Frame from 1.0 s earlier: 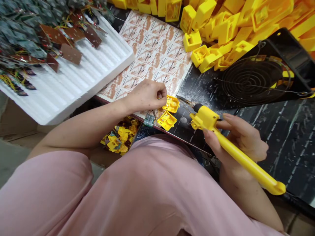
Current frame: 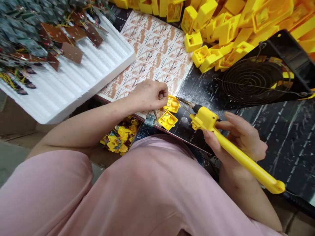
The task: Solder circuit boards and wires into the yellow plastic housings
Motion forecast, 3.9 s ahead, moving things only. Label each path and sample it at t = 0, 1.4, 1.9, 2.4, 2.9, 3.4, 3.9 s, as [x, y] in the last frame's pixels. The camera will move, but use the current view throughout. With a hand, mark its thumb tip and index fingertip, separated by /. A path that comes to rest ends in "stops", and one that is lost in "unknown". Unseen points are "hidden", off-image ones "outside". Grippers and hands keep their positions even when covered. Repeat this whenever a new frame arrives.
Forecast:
yellow soldering gun: hidden hidden [243, 134] [219, 117] [211, 111] [200, 104] [198, 113]
yellow plastic housing: [172, 104] [172, 104] [172, 104] [115, 122] hidden hidden hidden
yellow plastic housing: [168, 121] [168, 121] [168, 121] [118, 138] hidden hidden hidden
yellow plastic housing: [195, 123] [195, 123] [195, 123] [199, 122] [192, 117] [185, 112] [179, 120]
small wired circuit board: hidden hidden hidden hidden hidden [175, 44] [153, 96]
left hand: [163, 99]/[164, 100] [162, 105]/[160, 106] [166, 108]/[172, 91] [133, 123]/[141, 107] outside [171, 47]/[176, 39] [147, 93]/[149, 89]

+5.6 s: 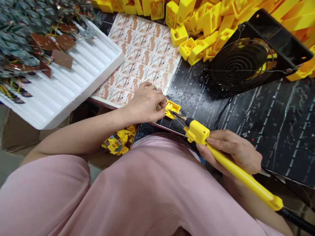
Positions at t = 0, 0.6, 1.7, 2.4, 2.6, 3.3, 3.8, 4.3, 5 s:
yellow soldering gun: [211, 144] [221, 145] [223, 138] [225, 138] [225, 138] [244, 138] [258, 141] [243, 126] [185, 97]
yellow plastic housing: hidden hidden hidden hidden hidden hidden [199, 48] [169, 96] [161, 105]
yellow plastic housing: hidden hidden hidden hidden hidden hidden [210, 42] [176, 113] [176, 113]
left hand: [163, 108]/[161, 110] [163, 108]/[160, 110] [164, 102]/[164, 106] [164, 102]/[163, 106] [165, 102]/[163, 106] [167, 123]/[176, 109] [202, 55]/[200, 40] [172, 117]/[174, 92] [156, 110]/[170, 92]
right hand: [198, 141]/[204, 142] [208, 139]/[215, 145] [208, 136]/[228, 125] unknown

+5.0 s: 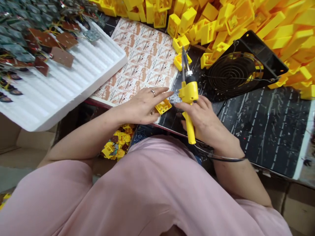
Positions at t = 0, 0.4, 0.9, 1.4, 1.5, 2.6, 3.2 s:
yellow soldering gun: [188, 100] [198, 98] [192, 115] [194, 104] [193, 105] [198, 117] [208, 135]
yellow plastic housing: [163, 106] [160, 101] [155, 106] [167, 109] stops
small wired circuit board: hidden hidden hidden hidden hidden [163, 110] [175, 128]
left hand: [158, 111]/[172, 94] [161, 109]/[163, 91] [153, 113]/[157, 97] [164, 112]/[174, 97] [155, 98]/[163, 87] [163, 107]/[159, 117] [165, 128]/[171, 116]
right hand: [184, 119]/[176, 105] [183, 113]/[181, 102] [162, 137]/[178, 114] [180, 122]/[182, 104] [177, 122]/[183, 103] [169, 128]/[166, 125] [181, 131]/[190, 127]

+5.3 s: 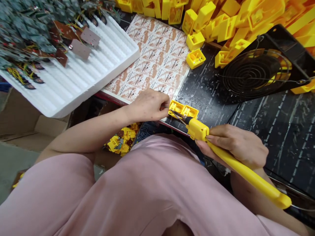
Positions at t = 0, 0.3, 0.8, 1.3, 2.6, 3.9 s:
yellow soldering gun: [212, 142] [233, 143] [221, 144] [230, 144] [215, 137] [216, 137]
left hand: [165, 109]/[164, 110] [164, 109]/[164, 109] [164, 110]/[166, 108] [164, 110]/[165, 110] [168, 102]/[169, 103] [167, 104]/[168, 105]
right hand: [196, 137]/[207, 143] [212, 134]/[223, 140] [204, 139]/[213, 138] [212, 138]/[222, 142] [199, 133]/[211, 138] [201, 130]/[209, 135]

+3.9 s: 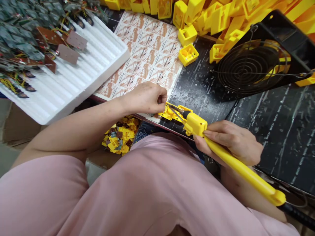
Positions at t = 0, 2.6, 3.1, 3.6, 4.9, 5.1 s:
yellow soldering gun: [208, 139] [221, 119] [223, 124] [231, 121] [206, 130] [213, 124]
small wired circuit board: hidden hidden [178, 114] [188, 124] [177, 127] [161, 129]
right hand: [193, 132]/[200, 138] [199, 125]/[197, 122] [185, 130]/[189, 134] [193, 124]/[204, 126] [175, 131]/[184, 132] [178, 134]/[191, 126]

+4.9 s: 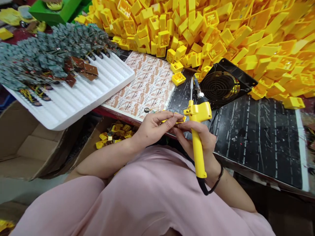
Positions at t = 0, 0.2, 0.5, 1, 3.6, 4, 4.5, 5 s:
yellow soldering gun: [197, 123] [201, 120] [192, 115] [256, 133] [221, 147] [226, 141] [215, 148] [207, 148]
small wired circuit board: [176, 124] [164, 126] hidden hidden hidden hidden hidden hidden
left hand: [183, 118]/[185, 120] [176, 112]/[176, 116] [165, 114]/[166, 116] [167, 117]/[167, 119] [171, 113]/[169, 115] [171, 113]/[168, 115] [170, 117]/[167, 120] [170, 117]/[166, 119]
right hand: [174, 129]/[181, 125] [176, 132]/[186, 122] [176, 127]/[180, 116] [276, 149]/[260, 122] [204, 140]/[213, 144] [213, 137]/[230, 126] [202, 143]/[211, 146] [195, 148]/[204, 148]

